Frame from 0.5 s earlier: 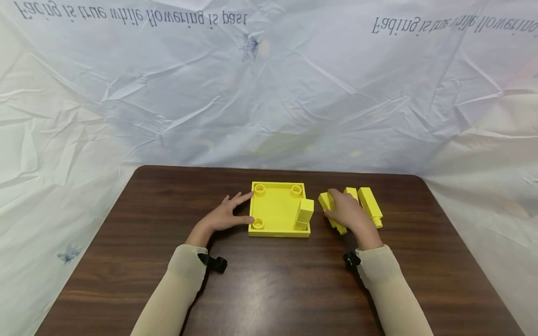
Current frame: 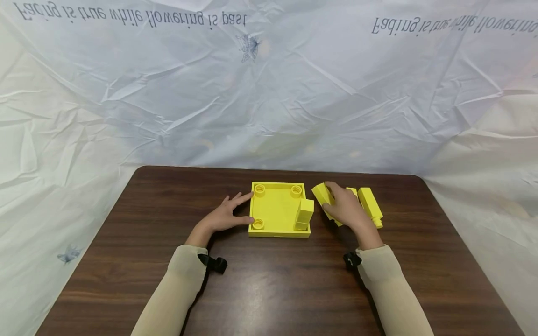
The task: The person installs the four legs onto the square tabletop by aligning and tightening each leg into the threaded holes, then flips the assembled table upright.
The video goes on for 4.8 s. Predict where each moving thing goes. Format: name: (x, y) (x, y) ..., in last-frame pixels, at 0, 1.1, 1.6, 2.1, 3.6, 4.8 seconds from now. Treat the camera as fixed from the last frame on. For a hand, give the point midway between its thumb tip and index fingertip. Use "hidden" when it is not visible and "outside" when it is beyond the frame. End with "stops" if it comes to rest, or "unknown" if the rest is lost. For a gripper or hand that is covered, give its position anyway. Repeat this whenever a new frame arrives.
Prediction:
yellow square table leg: (326, 203) (313, 177) (304, 174) (301, 174) (299, 174) (297, 178)
right hand: (327, 193) (312, 173) (306, 169) (306, 170) (303, 172) (299, 175)

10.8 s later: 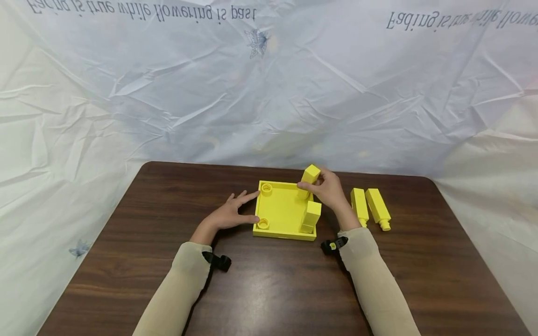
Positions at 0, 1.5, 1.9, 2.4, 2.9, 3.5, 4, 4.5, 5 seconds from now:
right hand: (305, 184) (304, 185) (303, 183) (302, 183) (303, 183) (310, 183) (353, 189) (355, 196) (354, 191)

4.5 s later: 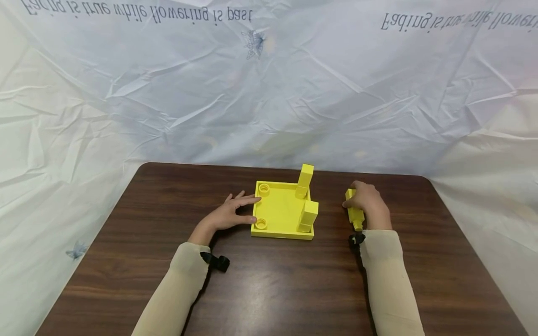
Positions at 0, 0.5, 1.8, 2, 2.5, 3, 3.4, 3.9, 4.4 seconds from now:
yellow square table leg: (355, 210) (354, 206) (334, 166) (327, 165) (299, 166) (284, 167) (276, 170) (272, 174) (269, 177)
right hand: (352, 195) (351, 190) (340, 151) (333, 151) (304, 156) (288, 161) (278, 165) (275, 172) (271, 175)

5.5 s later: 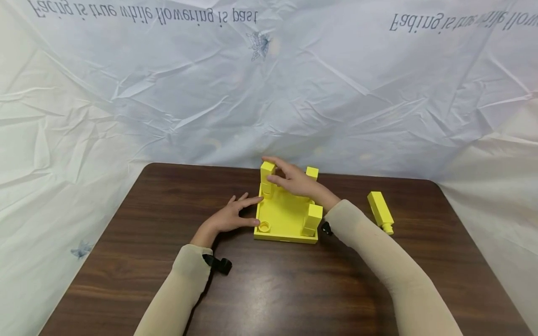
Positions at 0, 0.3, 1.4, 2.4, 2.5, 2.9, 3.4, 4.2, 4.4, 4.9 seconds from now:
right hand: (264, 167) (265, 169) (266, 164) (267, 176) (269, 178) (270, 179) (272, 178) (262, 178) (262, 178) (263, 174)

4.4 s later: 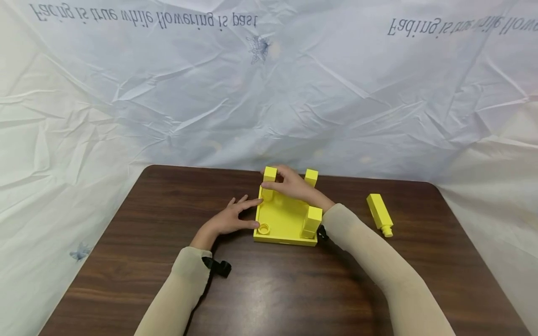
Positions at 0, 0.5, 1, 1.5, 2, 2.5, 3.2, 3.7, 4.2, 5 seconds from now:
right hand: (262, 180) (262, 175) (261, 179) (266, 179) (268, 179) (266, 179) (267, 187) (270, 188) (269, 186) (264, 184)

